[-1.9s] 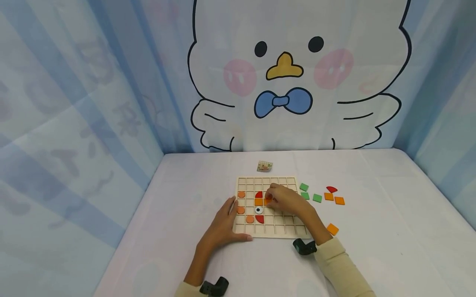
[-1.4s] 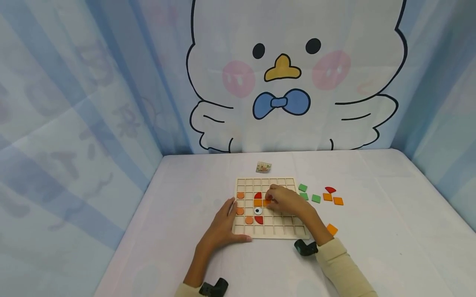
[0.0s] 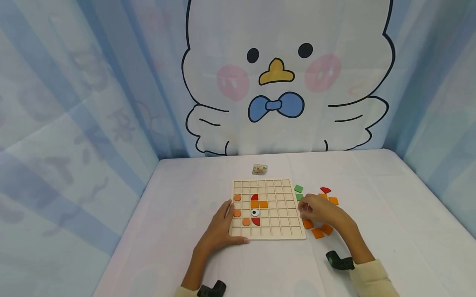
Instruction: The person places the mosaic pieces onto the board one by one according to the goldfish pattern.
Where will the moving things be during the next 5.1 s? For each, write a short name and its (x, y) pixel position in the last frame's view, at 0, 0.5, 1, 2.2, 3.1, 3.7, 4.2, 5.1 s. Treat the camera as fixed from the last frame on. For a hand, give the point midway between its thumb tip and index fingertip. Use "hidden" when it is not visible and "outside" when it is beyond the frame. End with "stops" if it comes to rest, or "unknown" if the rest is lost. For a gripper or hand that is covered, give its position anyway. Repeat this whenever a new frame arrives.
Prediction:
orange square tile: (308, 224) (308, 225) (307, 223) (306, 215) (283, 212) (269, 212) (264, 211) (265, 212)
right hand: (301, 212) (305, 219) (305, 221) (303, 215) (281, 213) (266, 213) stops

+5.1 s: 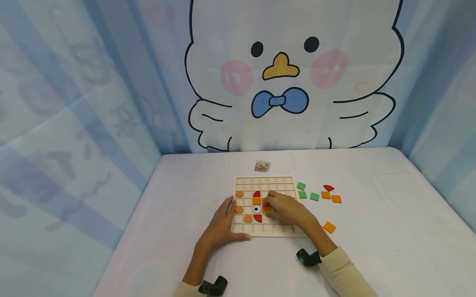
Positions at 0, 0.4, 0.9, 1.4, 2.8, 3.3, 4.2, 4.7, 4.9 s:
orange square tile: (320, 232) (320, 232) (320, 232) (320, 232) (318, 227) (315, 224) (289, 220) (277, 218) (273, 218)
right hand: (266, 210) (272, 208) (286, 208) (302, 211) (315, 228) (313, 224) (288, 222) (275, 218) (271, 218)

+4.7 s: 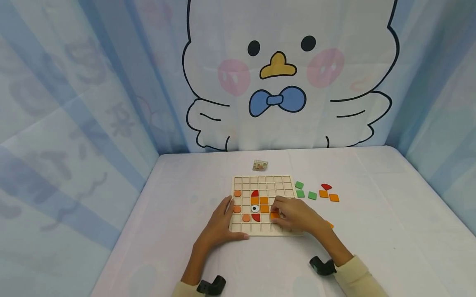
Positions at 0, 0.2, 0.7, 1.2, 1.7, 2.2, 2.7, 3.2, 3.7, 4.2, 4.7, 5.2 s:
orange square tile: (274, 216) (270, 216) (266, 216) stops
orange square tile: (324, 194) (324, 194) (324, 194) (324, 194) (324, 194) (324, 194) (324, 194) (324, 194) (325, 195) (326, 195) (325, 194) (312, 194)
right hand: (273, 217) (269, 217) (264, 217) (265, 217) (271, 212) (288, 204) (312, 197) (320, 197) (323, 195) (324, 197) (324, 196) (310, 195)

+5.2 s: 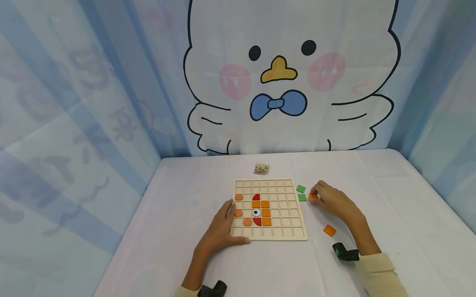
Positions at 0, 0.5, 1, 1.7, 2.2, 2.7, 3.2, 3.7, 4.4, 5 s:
orange square tile: (313, 197) (293, 200) (280, 201) (275, 203) stops
right hand: (311, 199) (292, 202) (279, 203) (274, 203) (273, 203) (273, 204) (277, 201) (296, 198) (327, 201) (333, 203)

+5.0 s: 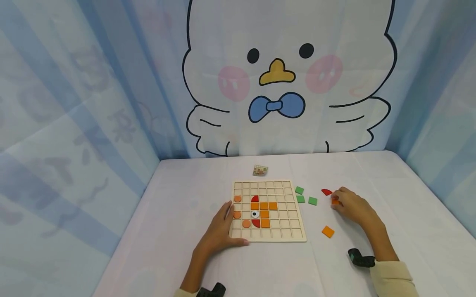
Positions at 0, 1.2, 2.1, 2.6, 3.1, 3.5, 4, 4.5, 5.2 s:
orange square tile: (335, 202) (328, 202) (294, 206) (279, 212) (274, 214) stops
right hand: (332, 204) (326, 204) (292, 209) (277, 213) (273, 214) (273, 214) (272, 215) (279, 214) (310, 221)

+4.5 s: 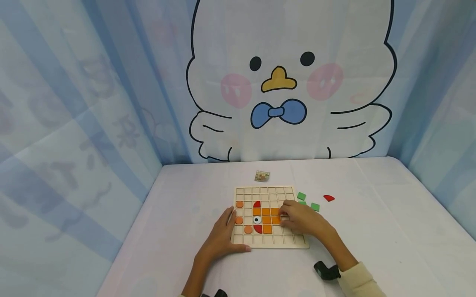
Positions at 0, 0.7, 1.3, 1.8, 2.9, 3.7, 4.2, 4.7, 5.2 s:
orange square tile: (332, 238) (332, 238) (330, 237) (327, 234) (310, 226) (287, 225) (279, 227) stops
right hand: (281, 219) (312, 226) (329, 238) (323, 236) (309, 227) (284, 226) (277, 228) stops

